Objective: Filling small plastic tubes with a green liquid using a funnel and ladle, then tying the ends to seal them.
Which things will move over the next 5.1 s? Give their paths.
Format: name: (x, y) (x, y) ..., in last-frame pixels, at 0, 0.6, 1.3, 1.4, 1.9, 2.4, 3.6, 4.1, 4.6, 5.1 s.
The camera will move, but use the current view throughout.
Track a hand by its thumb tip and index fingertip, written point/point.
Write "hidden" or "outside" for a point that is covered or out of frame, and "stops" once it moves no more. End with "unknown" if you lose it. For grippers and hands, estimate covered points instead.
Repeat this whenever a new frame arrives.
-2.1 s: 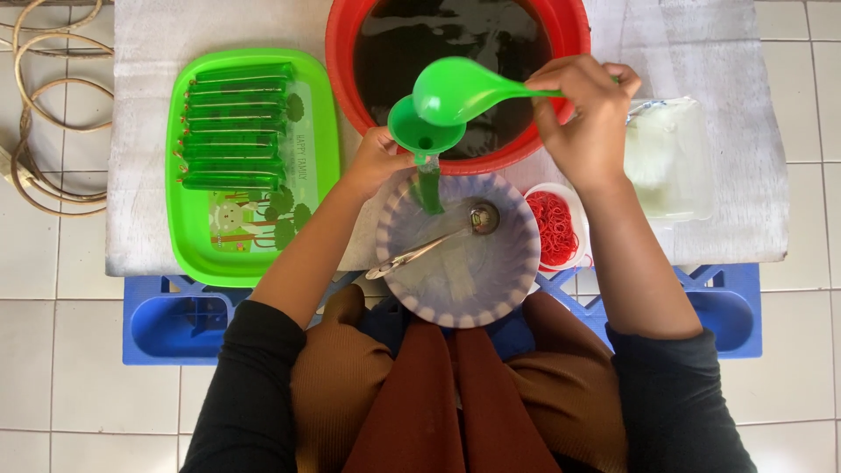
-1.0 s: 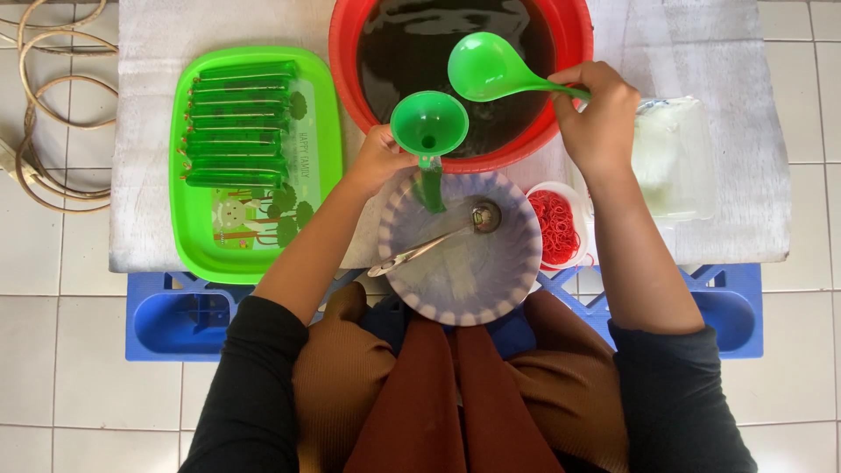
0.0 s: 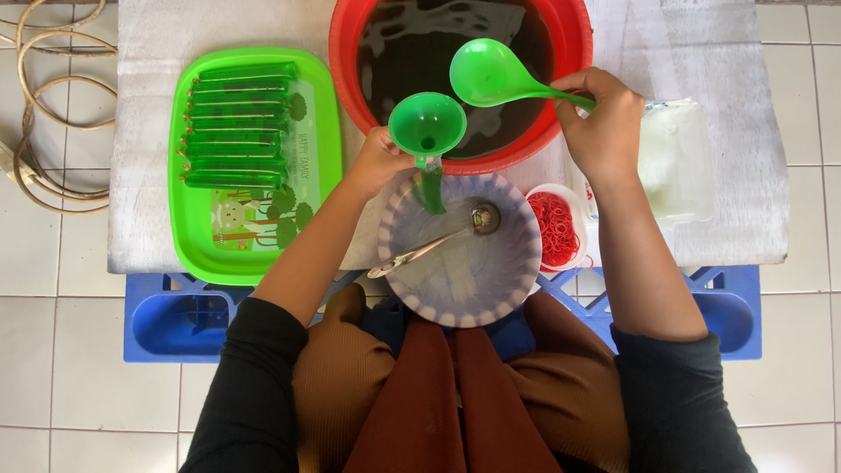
green plastic ladle: (506, 79) (494, 75) (510, 187) (499, 212) (540, 231) stops
green plastic funnel: (427, 126) (428, 127) (431, 141) (439, 149) (446, 171) (508, 172) (470, 225) stops
plastic tube of green liquid: (430, 189) (430, 190) (431, 195) (433, 200) (435, 199) (437, 198) (440, 195) (450, 199) (468, 206) (460, 202)
left hand: (434, 163)/(433, 145) (434, 165)/(433, 146) (429, 172)/(427, 158) (438, 176)/(433, 164) (447, 182)/(436, 173) (442, 173)/(444, 166) (441, 175)/(445, 170) (457, 188)/(459, 168) (481, 183)/(473, 185) (472, 143)/(467, 150)
right hand: (564, 101)/(553, 88) (555, 100)/(544, 84) (561, 187)/(545, 185) (539, 210)/(529, 206) (479, 202)/(484, 162) (519, 201)/(520, 190) (446, 183)/(447, 177) (450, 174)/(455, 167) (478, 175)/(460, 168) (457, 253)/(454, 232)

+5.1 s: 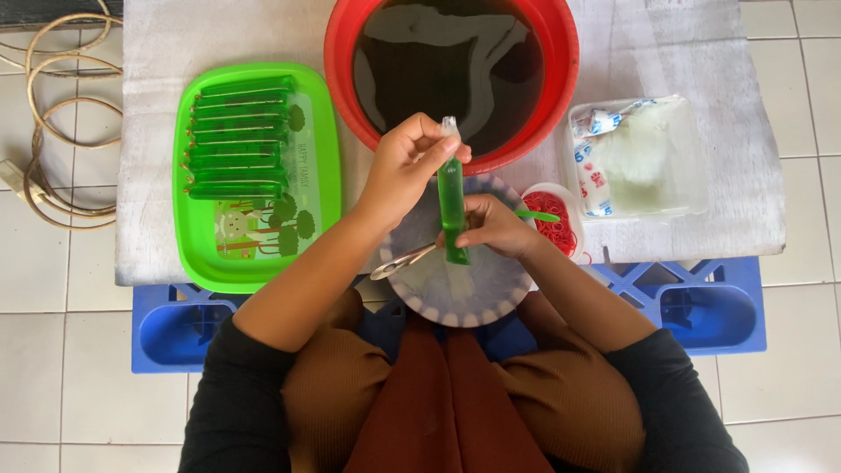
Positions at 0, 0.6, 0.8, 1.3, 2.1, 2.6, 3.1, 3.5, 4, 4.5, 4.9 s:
plastic tube of green liquid: (452, 200) (446, 185) (452, 179) (437, 187) (442, 197) (446, 195) (440, 195) (447, 190) (435, 191) stops
left hand: (459, 141)/(455, 148) (448, 109)/(447, 113) (447, 107)/(447, 118) (445, 98)/(445, 114) (450, 109)/(452, 125) (454, 110)/(454, 127) (452, 111)/(449, 129) (460, 114)/(457, 132) (450, 121)/(444, 135) (442, 123)/(435, 142) (444, 133)/(443, 145)
right hand: (452, 250)/(449, 230) (447, 181)/(425, 188) (436, 195)/(451, 196) (436, 197)/(429, 182) (453, 178)/(427, 187) (452, 173)/(434, 178) (448, 167)/(432, 167) (432, 177)/(458, 154) (445, 137)/(437, 138) stops

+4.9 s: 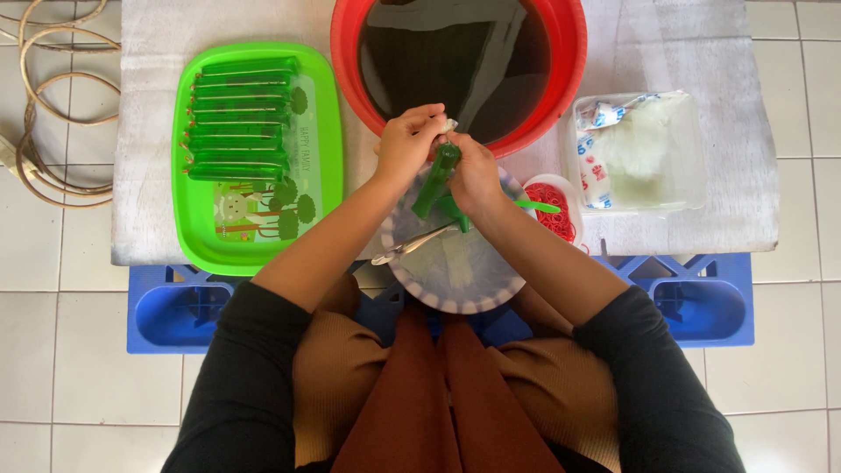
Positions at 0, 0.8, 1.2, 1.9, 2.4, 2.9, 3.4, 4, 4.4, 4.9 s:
plastic tube of green liquid: (436, 177) (436, 181) (432, 186) (443, 187) (454, 188) (460, 196) (464, 194) (424, 195) (410, 185) (487, 140)
red rubber band: hidden hidden hidden hidden hidden hidden (568, 207) (442, 147) (438, 141) (468, 161)
left hand: (449, 125)/(447, 137) (445, 124)/(455, 129) (442, 141)/(448, 139) (438, 150)/(441, 154) (458, 157)/(459, 159) (465, 160)/(466, 162) (476, 162)/(477, 162) (440, 147)/(443, 149) (421, 130)/(426, 131) (483, 115)/(485, 111)
right hand: (449, 133)/(441, 137) (452, 133)/(447, 138) (438, 145)/(433, 149) (543, 182)/(538, 169) (560, 217)/(552, 204) (545, 213)/(550, 215) (571, 207)/(569, 205) (441, 137)/(439, 136) (447, 137)/(447, 136) (467, 174)/(468, 177)

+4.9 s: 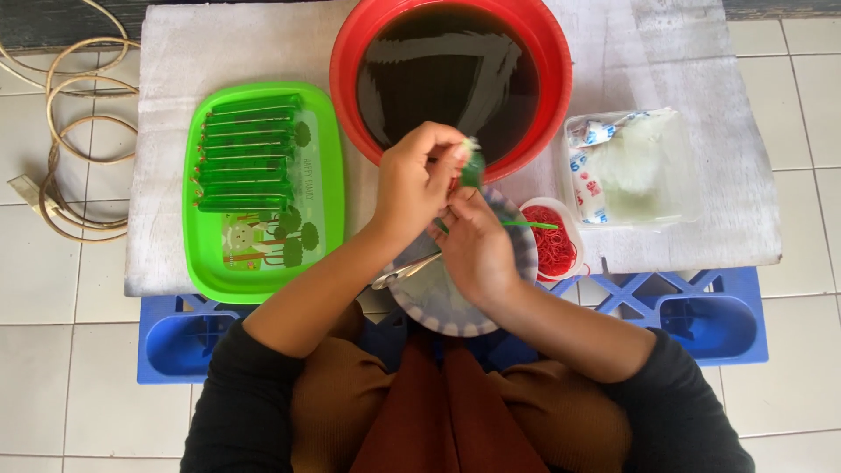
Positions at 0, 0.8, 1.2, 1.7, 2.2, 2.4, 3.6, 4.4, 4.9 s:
plastic tube of green liquid: (470, 168) (551, 274) (569, 204) (588, 246) (497, 278) (486, 128) (440, 217) (440, 224) (444, 215)
red rubber band: (455, 188) (465, 206) (471, 217) hidden hidden hidden hidden (440, 193) hidden
left hand: (466, 145)/(467, 142) (488, 184)/(494, 184) (494, 187)/(500, 185) (481, 204)/(488, 200) (465, 178)/(469, 174) (456, 172)/(459, 168) (442, 186)/(440, 186) (437, 196)/(445, 181) (420, 169)/(429, 170)
right hand: (455, 201)/(456, 203) (444, 236)/(434, 226) (452, 261)/(438, 253) (436, 266)/(433, 264) (476, 199)/(476, 211) (513, 190)/(514, 204) (434, 202)/(447, 155) (441, 202)/(455, 177) (446, 180)/(465, 163)

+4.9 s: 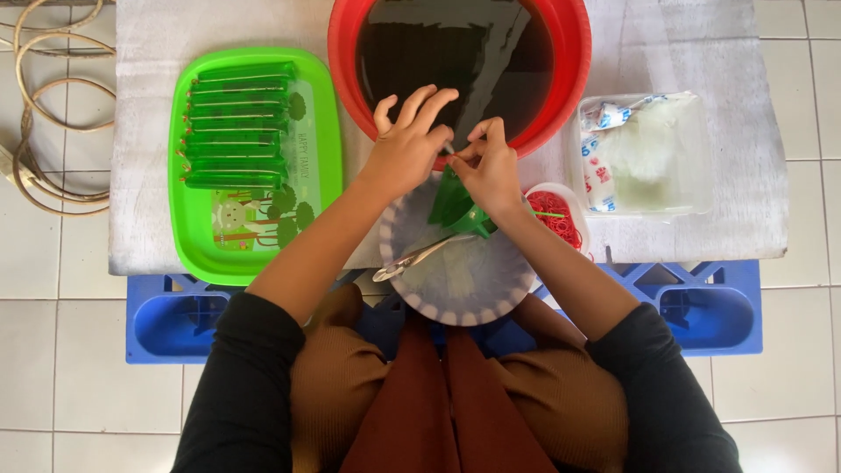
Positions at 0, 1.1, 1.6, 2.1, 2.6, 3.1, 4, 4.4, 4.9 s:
left hand: (426, 146)/(436, 148) (434, 186)/(428, 195) (429, 183)/(416, 192) (434, 173)/(422, 183) (434, 164)/(446, 141) (447, 168)/(453, 157) (454, 189)/(450, 167) (455, 188)/(450, 177) (449, 177)/(454, 174)
right hand: (453, 159)/(474, 142) (453, 189)/(448, 183) (453, 181)/(451, 183) (457, 182)/(455, 181) (461, 175)/(459, 174) (455, 182)/(454, 182) (452, 183)/(443, 177) (460, 179)/(449, 181) (462, 184)/(460, 186)

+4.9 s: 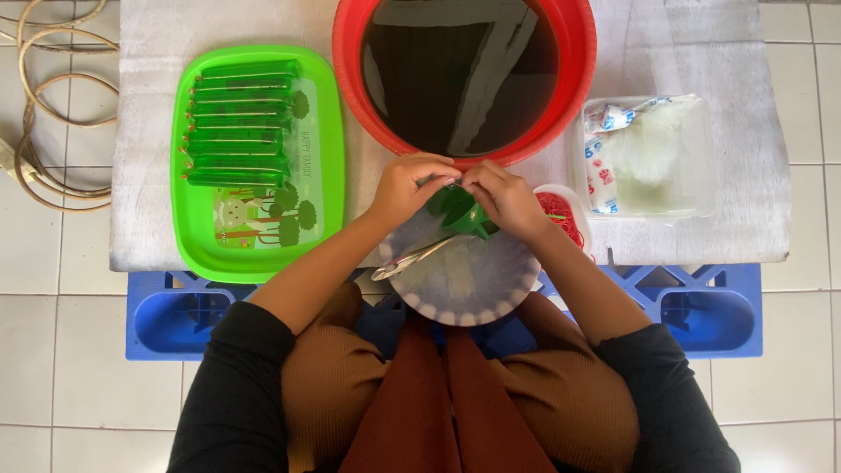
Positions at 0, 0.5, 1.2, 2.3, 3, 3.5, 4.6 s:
left hand: (454, 177)/(459, 174) (461, 180)/(467, 179) (460, 186)/(464, 182) (457, 185)/(470, 186) (436, 179)/(432, 185) (437, 191)/(415, 203) (450, 177)/(455, 166)
right hand: (467, 185)/(464, 187) (481, 170)/(468, 162) (461, 173)/(459, 161) (452, 193)/(460, 192) (448, 193)/(448, 190) (446, 196)/(446, 192) (450, 189)/(445, 186)

